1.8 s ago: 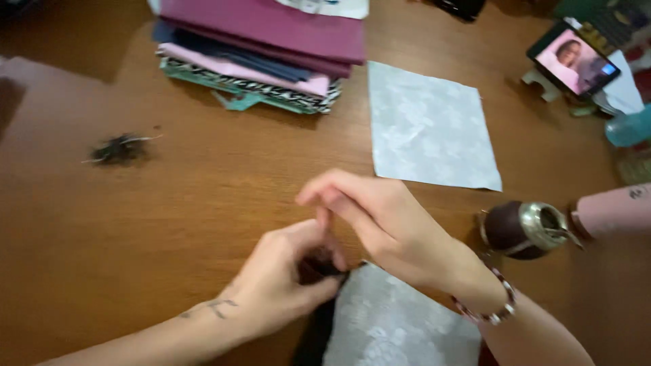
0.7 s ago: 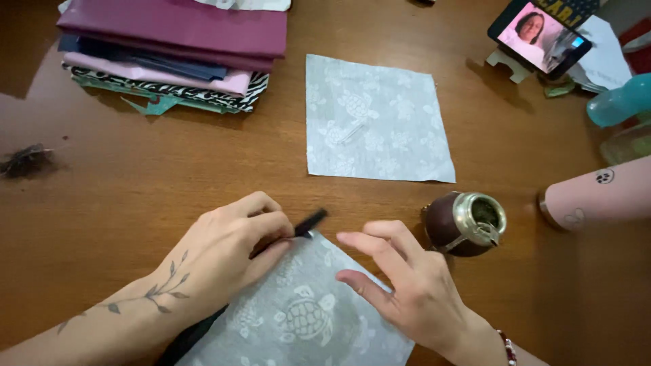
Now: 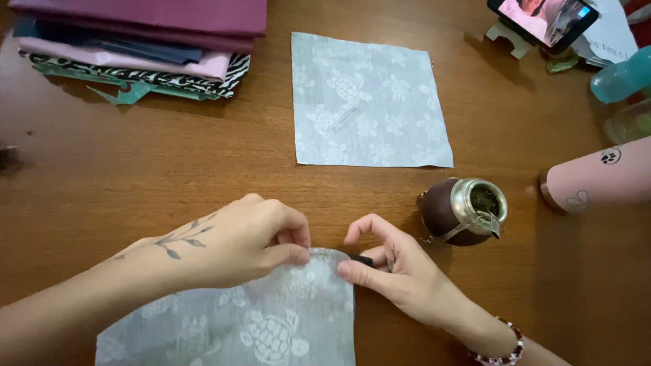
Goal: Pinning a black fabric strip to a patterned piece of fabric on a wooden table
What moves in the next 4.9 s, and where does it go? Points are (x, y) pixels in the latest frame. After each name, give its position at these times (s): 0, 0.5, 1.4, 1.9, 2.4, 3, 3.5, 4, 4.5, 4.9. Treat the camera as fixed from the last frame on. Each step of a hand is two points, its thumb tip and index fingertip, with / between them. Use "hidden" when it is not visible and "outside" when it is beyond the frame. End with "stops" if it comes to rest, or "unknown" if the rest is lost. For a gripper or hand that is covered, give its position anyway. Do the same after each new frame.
grey turtle-print fabric with black strip: (249, 320) (229, 303) (211, 263) stops
left hand: (304, 254)/(296, 266) (323, 281)/(329, 233) (331, 293)/(340, 269) (327, 294)/(340, 268) (323, 293)/(341, 269) (324, 291)/(342, 267) (322, 291)/(342, 267) stops
right hand: (339, 267)/(352, 252) (373, 230)/(350, 222) (357, 243)/(343, 241) (359, 238)/(341, 248) (350, 235)/(339, 245) (350, 244)/(339, 242) (349, 239)/(337, 248) (356, 236)/(337, 243) (347, 241)/(334, 249) (341, 236)/(331, 249)

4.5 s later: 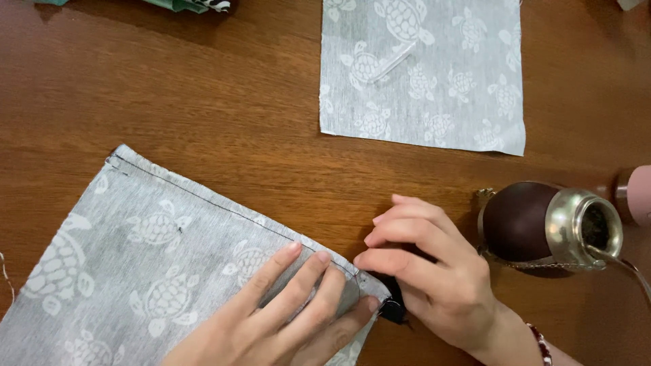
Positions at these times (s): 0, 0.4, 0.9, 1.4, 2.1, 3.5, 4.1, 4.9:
left hand: (334, 318)/(369, 290) (332, 321)/(370, 295) (334, 330)/(373, 298) (331, 335)/(373, 300) (329, 335)/(373, 300) (330, 336)/(375, 302) stops
right hand: (385, 262)/(360, 263) (376, 252)/(357, 265) (396, 246)/(364, 257) (379, 262)/(357, 258) (386, 251)/(356, 249) (374, 258)/(349, 250) (380, 246)/(350, 254) (378, 254)/(354, 252)

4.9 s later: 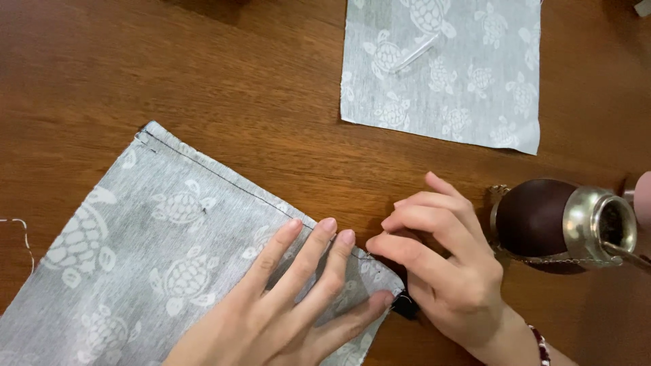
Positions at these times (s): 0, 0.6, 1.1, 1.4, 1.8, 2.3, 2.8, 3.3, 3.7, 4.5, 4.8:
green-handled seam ripper: hidden hidden hidden hidden (381, 251) hidden hidden hidden hidden (381, 252) (412, 280)
right hand: (397, 245)/(371, 243) (392, 236)/(365, 249) (388, 238)/(367, 256) (388, 241)/(370, 258) (420, 229)/(387, 241) (391, 251)/(367, 246) (388, 235)/(365, 253) (392, 232)/(370, 251) (392, 237)/(373, 254) (407, 235)/(388, 242) (376, 288)/(376, 256)

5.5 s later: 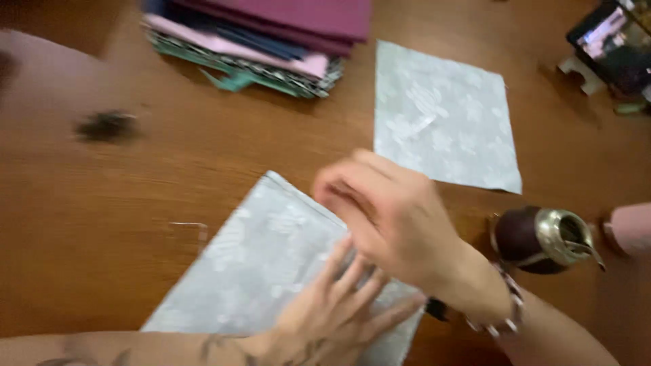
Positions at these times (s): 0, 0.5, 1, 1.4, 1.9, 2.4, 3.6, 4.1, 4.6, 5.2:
grey turtle-print fabric with black strip: (280, 274) (240, 285) (260, 286) (280, 280) (315, 282) (333, 263) (349, 255) stops
green-handled seam ripper: hidden hidden hidden hidden (423, 252) (454, 271) stops
brown mate gourd with metal rim and straw: (539, 240) (539, 240) (539, 240) (539, 240) (539, 240) (539, 240) hidden hidden hidden (576, 230)
left hand: (374, 332)/(423, 301) (363, 292)/(399, 286) outside/(417, 293) (386, 357)/(417, 351) (388, 340)/(424, 328) (367, 257)/(368, 221) (363, 259)/(364, 231) (361, 259)/(358, 231) (366, 260)/(362, 231) (366, 259)/(362, 227)
right hand: (326, 188)/(322, 199) (104, 111)/(95, 116) (199, 148)/(184, 146) (408, 250)/(387, 249) (445, 265)/(430, 245) (526, 273)/(630, 229) unknown

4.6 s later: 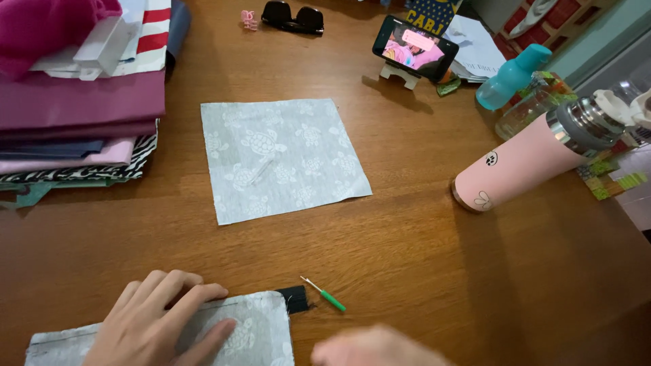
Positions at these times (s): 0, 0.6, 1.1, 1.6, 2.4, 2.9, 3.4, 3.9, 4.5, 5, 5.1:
grey turtle-print fabric with black strip: (183, 336) (183, 336) (183, 336) (183, 336) (191, 326) (152, 347) (162, 343) (163, 343) (162, 347) stops
green-handled seam ripper: (324, 294) (324, 294) hidden hidden hidden (289, 270) (276, 273) (274, 280) (272, 285) stops
right hand: outside (385, 244)/(419, 184) (315, 316)/(312, 285) (335, 281)/(314, 266) (265, 268)/(235, 263) (263, 279)/(263, 281) (255, 278)/(259, 262) (248, 289)/(253, 274) (244, 294)/(252, 279) stops

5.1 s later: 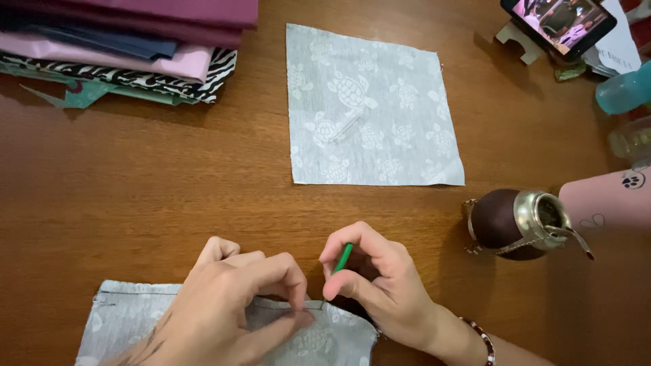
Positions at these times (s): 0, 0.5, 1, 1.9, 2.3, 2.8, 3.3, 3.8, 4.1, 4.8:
grey turtle-print fabric with black strip: (229, 329) (226, 330) (225, 328) (221, 333) (221, 335) (222, 336) (219, 340) stops
green-handled seam ripper: (340, 267) (339, 270) (332, 272) (334, 271) (333, 273) (331, 276) (337, 270) (330, 276) stops
left hand: (308, 320)/(294, 309) (306, 319)/(292, 309) (306, 316)/(285, 307) (304, 312)/(277, 309) stops
right hand: (322, 282)/(329, 263) (323, 288)/(327, 266) (307, 291)/(326, 278) (310, 290)/(328, 273) (309, 290)/(328, 274) (307, 293)/(326, 282) (315, 284)/(330, 272) (306, 293)/(324, 278) (311, 285)/(326, 279) (303, 293)/(320, 285)

